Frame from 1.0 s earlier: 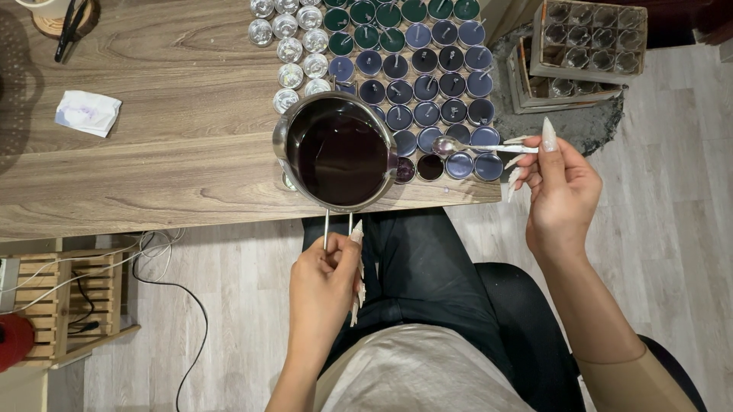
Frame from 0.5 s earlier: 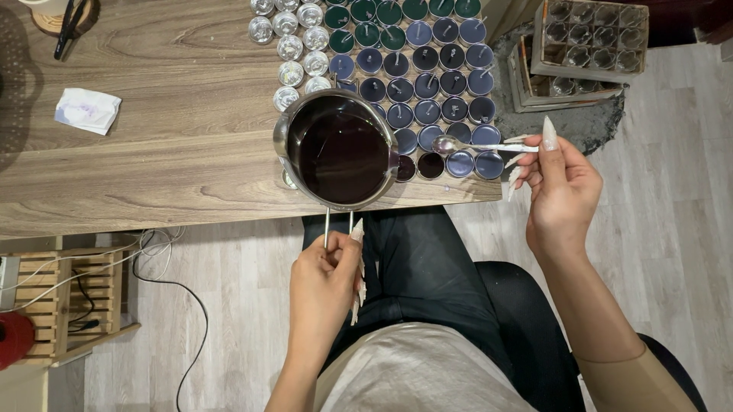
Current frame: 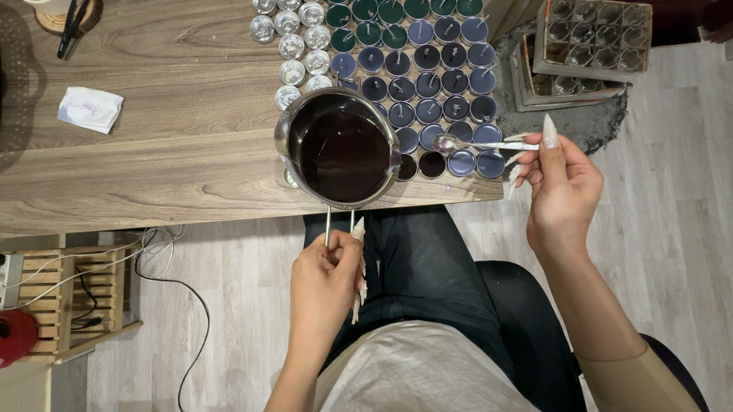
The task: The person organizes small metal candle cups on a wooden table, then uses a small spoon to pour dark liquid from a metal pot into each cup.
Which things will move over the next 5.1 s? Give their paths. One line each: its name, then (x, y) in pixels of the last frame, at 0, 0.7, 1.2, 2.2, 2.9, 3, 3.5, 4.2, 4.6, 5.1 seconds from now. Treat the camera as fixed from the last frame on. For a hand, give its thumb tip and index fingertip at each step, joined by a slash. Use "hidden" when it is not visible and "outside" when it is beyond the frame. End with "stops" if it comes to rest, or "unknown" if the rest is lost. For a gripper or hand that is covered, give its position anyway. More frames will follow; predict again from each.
left hand: (355, 236)/(361, 260) (342, 238)/(348, 261) (332, 240)/(338, 264) (330, 241)/(337, 265) (331, 242)/(339, 262) (331, 241)/(339, 262) (317, 244)/(327, 261) (309, 245)/(319, 265) (308, 245)/(319, 266) (311, 239)/(319, 266)
right hand: (550, 137)/(527, 138) (551, 137)/(530, 138) (549, 137)/(528, 137) (546, 135)/(526, 137) (544, 133)/(523, 135) (544, 133)/(522, 135) (542, 133)/(520, 136) (538, 135)/(518, 137) (532, 136)/(512, 138) (469, 145)/(451, 144)

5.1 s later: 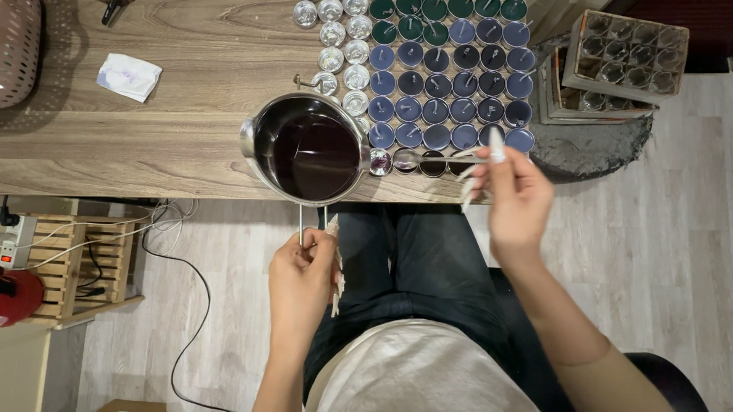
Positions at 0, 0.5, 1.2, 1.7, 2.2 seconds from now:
left hand: (331, 229)/(336, 257) (331, 229)/(335, 255) (329, 231)/(335, 258) (325, 236)/(332, 255) (285, 225)/(296, 245)
right hand: (500, 154)/(480, 152) (444, 167)/(432, 159) (443, 159)/(432, 149) (462, 160)/(449, 149) (472, 165)/(454, 165)

